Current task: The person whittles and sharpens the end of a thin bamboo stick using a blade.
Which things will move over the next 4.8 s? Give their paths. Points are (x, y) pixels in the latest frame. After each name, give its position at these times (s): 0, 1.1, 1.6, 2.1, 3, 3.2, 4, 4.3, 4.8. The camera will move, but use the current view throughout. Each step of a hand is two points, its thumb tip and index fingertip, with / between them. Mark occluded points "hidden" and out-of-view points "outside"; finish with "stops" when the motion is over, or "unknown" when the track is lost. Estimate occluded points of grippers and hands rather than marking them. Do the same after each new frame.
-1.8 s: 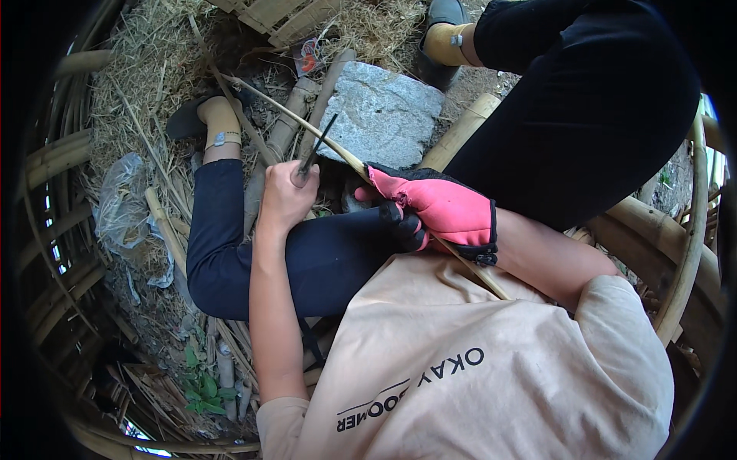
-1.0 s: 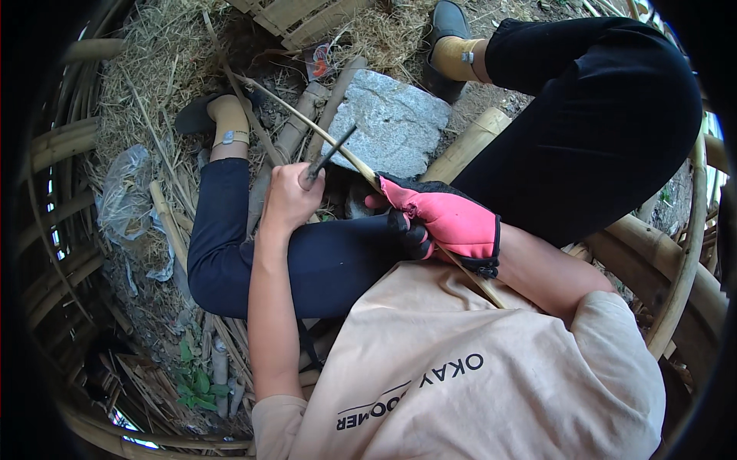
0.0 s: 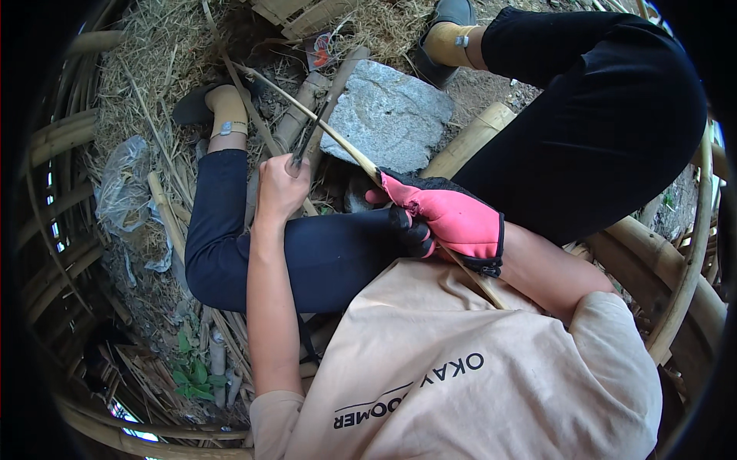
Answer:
dark metal knife: (307, 135) (327, 137) (335, 149) (284, 117) (357, 157) (345, 140) (336, 128) (312, 122) (355, 153)
left hand: (306, 161)/(296, 174) (319, 155)/(307, 167) (332, 167)/(314, 179) (288, 147)/(283, 159) (337, 170)/(324, 180) (324, 158)/(314, 169) (311, 152)/(305, 159) (303, 152)/(294, 163) (329, 167)/(319, 176)
right hand: (388, 170)/(368, 204) (392, 166)/(374, 198) (392, 167)/(372, 196) (389, 172)/(369, 198) (382, 189)/(381, 212) (383, 183)/(378, 205) (381, 190)/(369, 196) (378, 193)/(367, 199) (380, 190)/(378, 203)

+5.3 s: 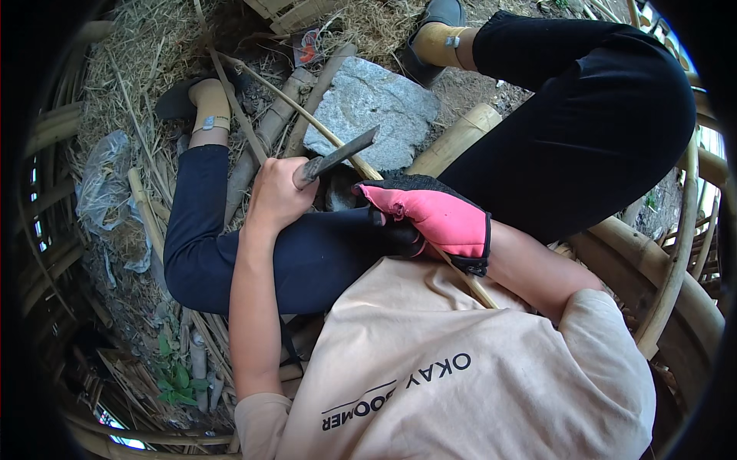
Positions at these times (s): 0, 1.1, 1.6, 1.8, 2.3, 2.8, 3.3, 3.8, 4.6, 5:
dark metal knife: (336, 156) (326, 147) (304, 139) (342, 152) (285, 130) (345, 152) (305, 132) (285, 126) (263, 113) (333, 153)
left hand: (312, 169)/(301, 175) (297, 168)/(287, 174) (285, 160)/(277, 168) (319, 170)/(310, 176) (280, 153)/(267, 167) (317, 168)/(305, 175) (289, 155)/(279, 167) (278, 147)/(269, 160) (262, 140)/(260, 147) (307, 172)/(297, 180)
right hand: (365, 183)/(379, 220) (364, 187)/(379, 223) (368, 172)/(352, 198) (368, 173)/(374, 218) (366, 178)/(357, 202) (371, 177)/(365, 199) (370, 181)/(352, 197) (369, 182)/(355, 197) (372, 184)/(354, 197) (371, 169)/(378, 204)

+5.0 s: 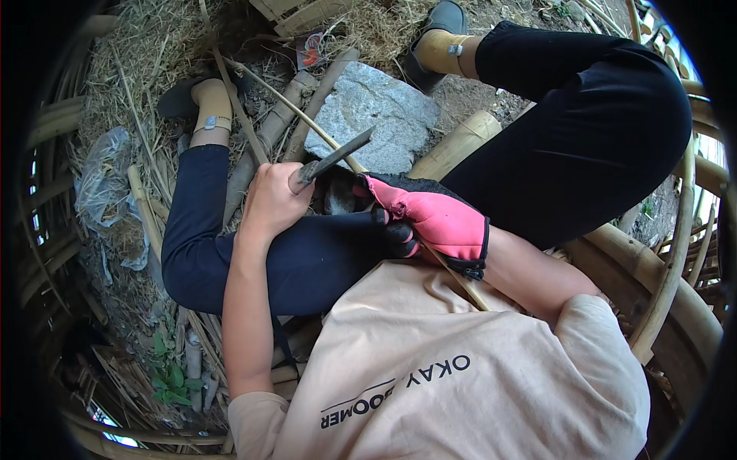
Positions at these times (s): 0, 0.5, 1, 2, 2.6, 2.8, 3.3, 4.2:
dark metal knife: (334, 156) (291, 137) (298, 145) (293, 134) (311, 133) (290, 122) (333, 144) (307, 125)
left hand: (308, 175)/(297, 182) (276, 158)/(267, 169) (289, 165)/(277, 177) (282, 163)/(275, 173) (292, 156)/(286, 163) (277, 149)/(271, 157) (311, 161)/(301, 170) (300, 146)/(289, 156)
right hand: (372, 174)/(378, 208) (369, 173)/(379, 216) (373, 177)/(362, 200) (370, 184)/(354, 198) (376, 177)/(354, 190) (370, 184)/(355, 194) stops

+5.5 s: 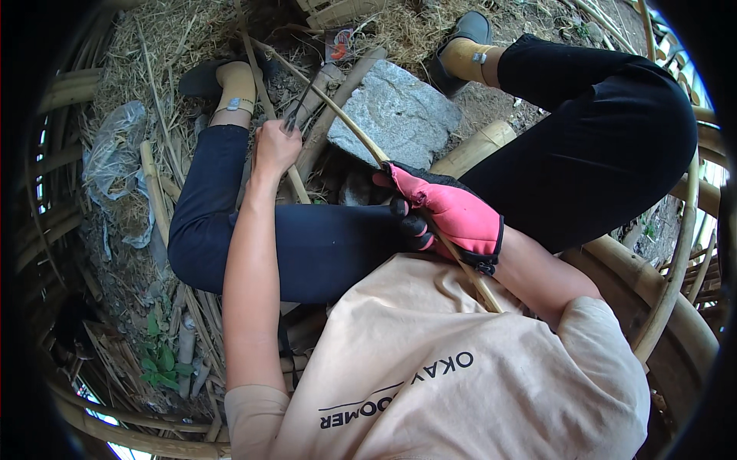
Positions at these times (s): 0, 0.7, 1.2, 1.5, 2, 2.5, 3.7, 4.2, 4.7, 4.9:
dark metal knife: (299, 103) (306, 95) (311, 94) (317, 105) (298, 91) (346, 136) (360, 141) (299, 99) (354, 134) (334, 111)
left hand: (298, 125)/(294, 133) (299, 125)/(295, 133) (307, 120)/(300, 130) (315, 125)/(303, 137) (298, 120)/(292, 132) (341, 152)/(319, 165) (342, 154)/(325, 163) (296, 128)/(289, 138) (346, 148)/(322, 159) (330, 138)/(312, 150)

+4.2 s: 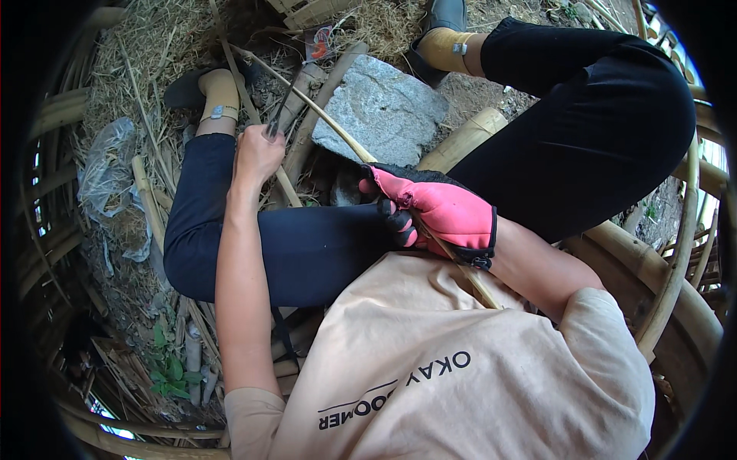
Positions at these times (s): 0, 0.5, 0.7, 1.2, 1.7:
dark metal knife: (283, 101) (340, 132) (318, 111) (330, 121) (304, 100)
left hand: (282, 131)/(276, 142) (332, 148)/(310, 161) (316, 138)/(299, 152) (316, 137)/(301, 148) (300, 127)/(290, 139)

